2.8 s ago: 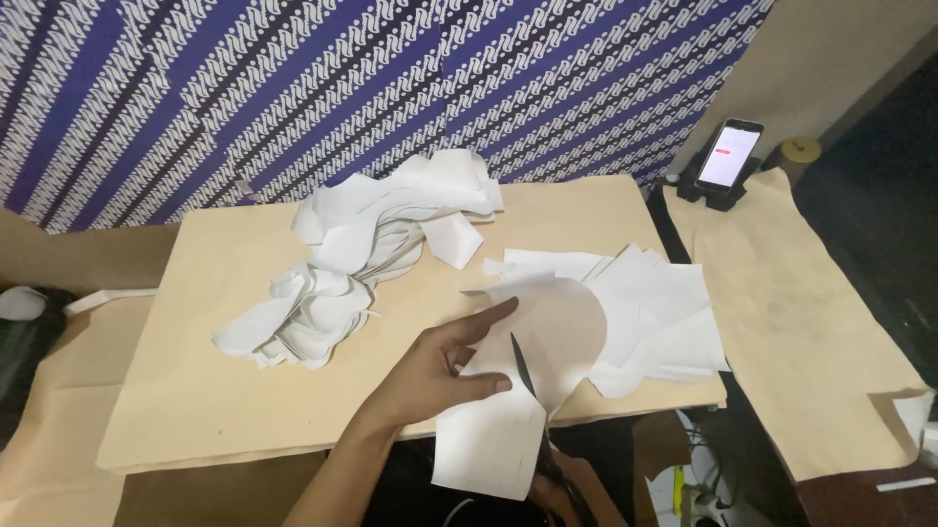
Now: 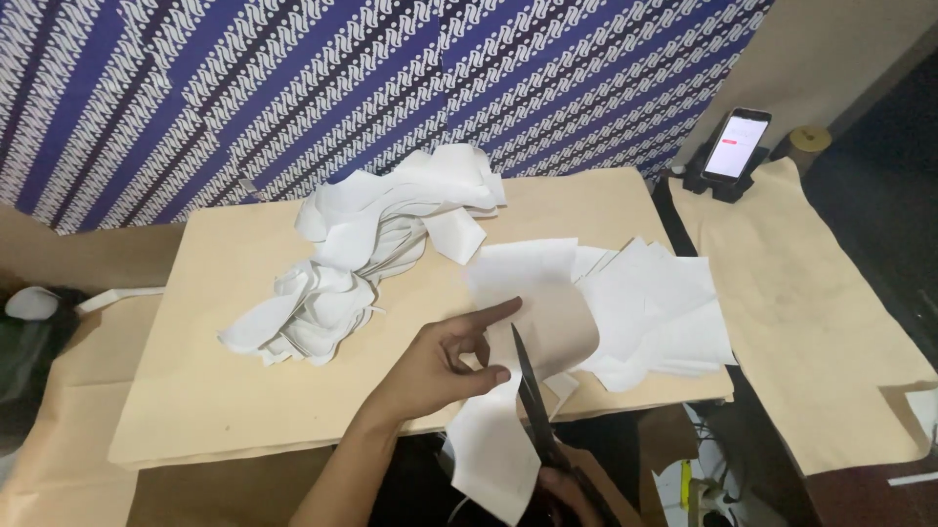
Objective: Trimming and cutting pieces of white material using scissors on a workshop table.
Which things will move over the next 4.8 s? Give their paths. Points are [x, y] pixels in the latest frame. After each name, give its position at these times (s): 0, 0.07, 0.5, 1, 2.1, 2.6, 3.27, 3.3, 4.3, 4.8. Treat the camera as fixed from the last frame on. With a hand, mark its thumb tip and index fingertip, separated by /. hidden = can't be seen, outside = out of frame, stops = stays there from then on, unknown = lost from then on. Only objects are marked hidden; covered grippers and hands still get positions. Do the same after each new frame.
black scissors: hidden [542, 429] [547, 432] [543, 420] [542, 425] [542, 425] [559, 427] [560, 428] [547, 410] [546, 411]
long white material piece: [510, 351] [511, 353] [513, 356] [514, 341] [503, 333] [508, 333] [518, 323] [519, 323] [510, 330] [513, 335]
left hand: [506, 376]/[512, 305] [507, 377]/[520, 306] [504, 375]/[519, 309] [513, 374]/[504, 304] [516, 368]/[501, 316] [512, 372]/[503, 301] [522, 364]/[515, 295] stops

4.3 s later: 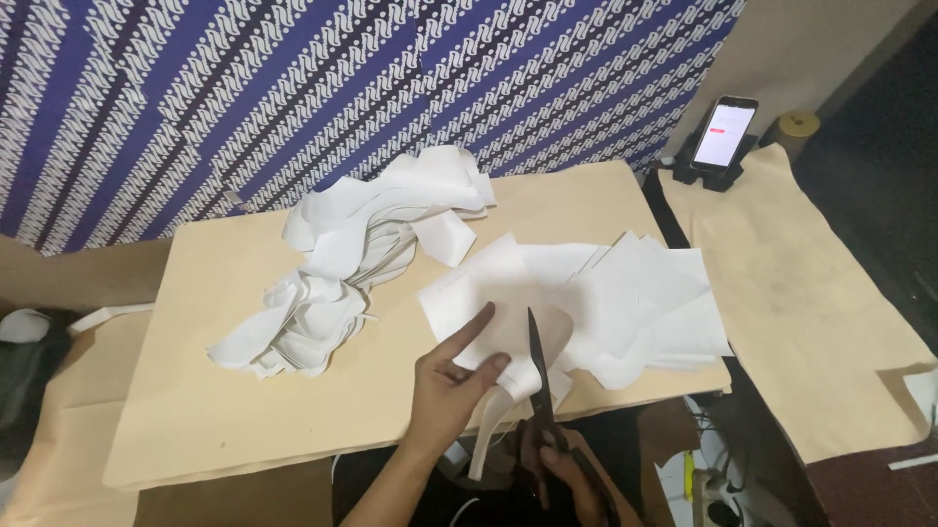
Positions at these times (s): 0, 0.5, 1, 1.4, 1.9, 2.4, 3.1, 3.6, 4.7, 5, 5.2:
black scissors: [544, 405] [543, 407] [536, 408] [534, 413] [527, 411] [547, 391] [548, 385] [550, 373] [600, 392] [604, 399] [613, 420]
long white material piece: [495, 329] [497, 335] [490, 342] [491, 347] [480, 344] [490, 341] [494, 331] [498, 324] [377, 163] [390, 194] [390, 194]
left hand: [504, 358]/[491, 310] [502, 361]/[494, 318] [504, 367]/[483, 322] [507, 370]/[484, 325] [481, 343]/[473, 306] [482, 340]/[500, 295] [485, 337]/[501, 292] [491, 342]/[510, 296] [363, 159]/[303, 142] [410, 237]/[375, 214] [507, 350]/[478, 315]
right hand: [542, 443]/[533, 434] [539, 447]/[530, 435] [525, 447]/[514, 438] [521, 461]/[515, 445] [524, 453]/[516, 430] [545, 424]/[527, 428] [538, 413]/[530, 427] [539, 407]/[544, 409] [599, 407]/[585, 426] [595, 417]/[587, 438] [590, 438]/[597, 458]

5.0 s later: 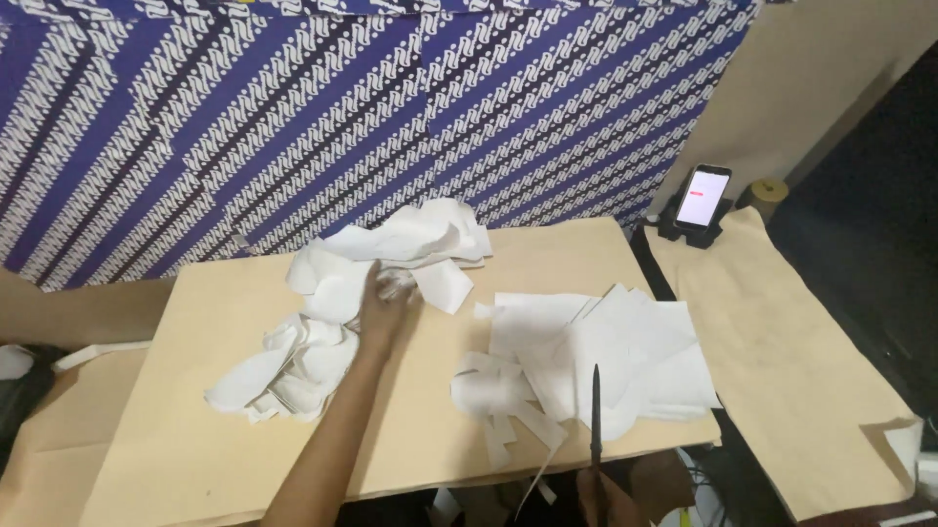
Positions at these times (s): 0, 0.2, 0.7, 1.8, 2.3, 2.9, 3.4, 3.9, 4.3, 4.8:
black scissors: [595, 449] [604, 471] hidden [558, 480] [525, 466] [498, 458] [501, 459] [520, 452] [517, 467] [515, 490]
small white scalloped piece: [484, 391] [490, 385] [460, 373] [440, 360] [454, 397] [427, 402] [431, 403] [417, 404] [369, 409] [257, 359]
left hand: [410, 285]/[377, 262] [500, 398]/[471, 362] [446, 362]/[455, 373] [429, 373]/[442, 388] [494, 398]/[477, 387] [462, 403]/[460, 394] [463, 402]/[459, 391] [433, 412]/[434, 404] [386, 412]/[384, 400] [288, 352]/[294, 348]
right hand: [586, 468]/[579, 490] [581, 489]/[588, 511] unknown

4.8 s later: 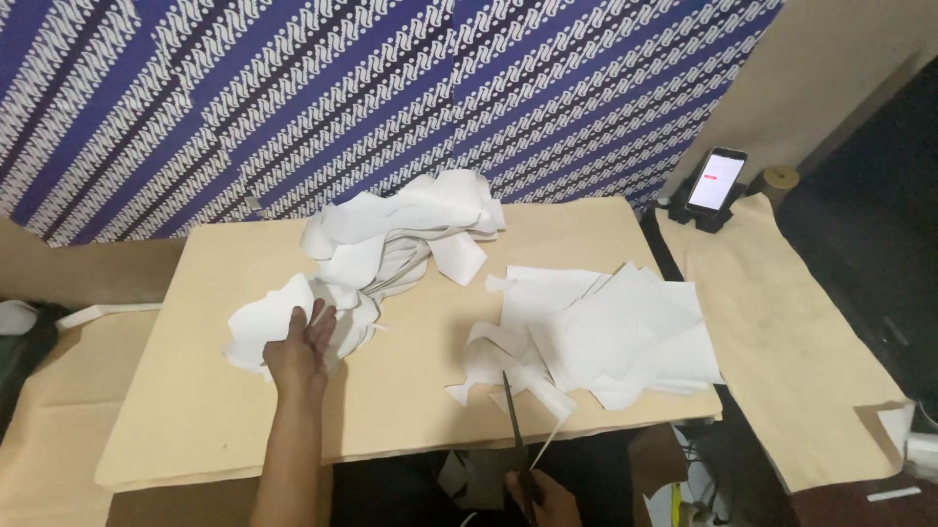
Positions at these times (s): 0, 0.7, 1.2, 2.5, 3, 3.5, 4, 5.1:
black scissors: [520, 452] [589, 433] [601, 456] [638, 464] [618, 457] [593, 410] [584, 428] [596, 405]
small white scalloped piece: [271, 318] [265, 337] stops
white offcut scraps: [510, 363] [510, 363] [510, 363] [510, 363] [520, 373] [520, 377] [506, 489] hidden
bunch of white sheets: [620, 334] [620, 334] [621, 326] [591, 298] stops
left hand: [303, 312]/[307, 309] [539, 367]/[537, 359] [577, 332]/[566, 319] [571, 287]/[563, 285] [472, 371]/[474, 338] [511, 390]/[502, 369] [471, 496]/[471, 484] [356, 350]/[320, 311]
right hand: [509, 470]/[506, 487] [571, 463]/[582, 471] [590, 497]/[590, 495] [622, 496]/[641, 467] [603, 483]/[618, 476] [586, 446]/[589, 443] [570, 455]/[585, 458] [590, 436]/[604, 432]

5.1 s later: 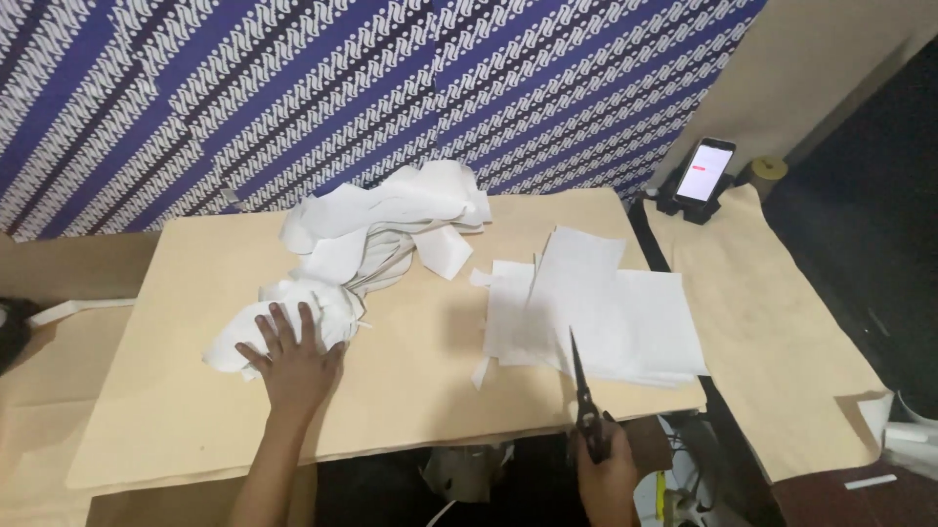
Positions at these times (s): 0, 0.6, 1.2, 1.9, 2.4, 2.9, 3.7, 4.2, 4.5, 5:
black scissors: [585, 400] [609, 446] [632, 443] [652, 456] [642, 447] [671, 431] [569, 368] [542, 423] [540, 424] [534, 415]
bunch of white sheets: [575, 296] [577, 293] [605, 241] [579, 290] stops
square white sheet: hidden hidden hidden [530, 340] [547, 346] [552, 310] [469, 347] [428, 307] [429, 319] [457, 334]
left hand: [341, 347]/[303, 307] [570, 304]/[528, 286] [566, 246]/[564, 235] [605, 335]/[594, 328] [604, 354]/[585, 355] [536, 332]/[534, 311] [497, 364]/[483, 354] [482, 329]/[471, 323] [488, 335]/[456, 324] [487, 345]/[477, 338]
right hand: [579, 430]/[593, 426] [596, 475]/[616, 446] [612, 471]/[625, 479] [638, 479]/[639, 486] [624, 478]/[625, 481] [664, 434]/[646, 427] [543, 388]/[541, 385] [530, 463]/[523, 446] [526, 458]/[516, 455] [532, 462]/[514, 424]

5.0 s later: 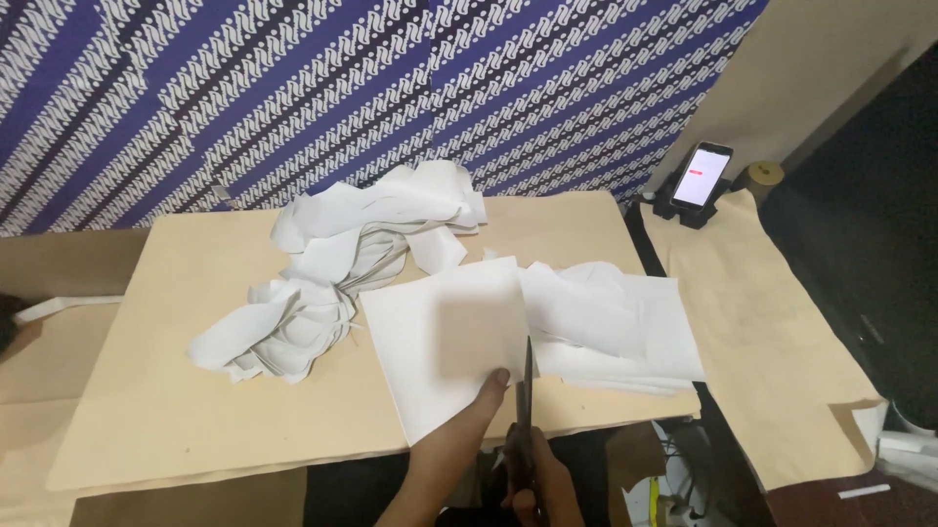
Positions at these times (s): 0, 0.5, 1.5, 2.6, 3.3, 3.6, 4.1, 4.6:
black scissors: [525, 427] [527, 422] [520, 423] [527, 418] [542, 415] [539, 416] [553, 407] [541, 414]
square white sheet: [447, 344] [448, 345] [447, 356] [456, 367] [472, 395] [466, 387] [475, 390] [458, 363]
left hand: [477, 356]/[468, 347] [453, 351]/[473, 350] [494, 365]/[454, 347] [504, 379]/[477, 369] [516, 414]/[494, 402] [507, 406]/[476, 390] [508, 411]/[478, 389] [476, 400]/[452, 360]
right hand: [521, 478]/[505, 435] [519, 456]/[506, 445] [510, 459]/[507, 455] [513, 461]/[509, 465] [534, 457]/[521, 432] [520, 448]/[510, 471] [516, 457]/[525, 425] [541, 458]/[520, 460]

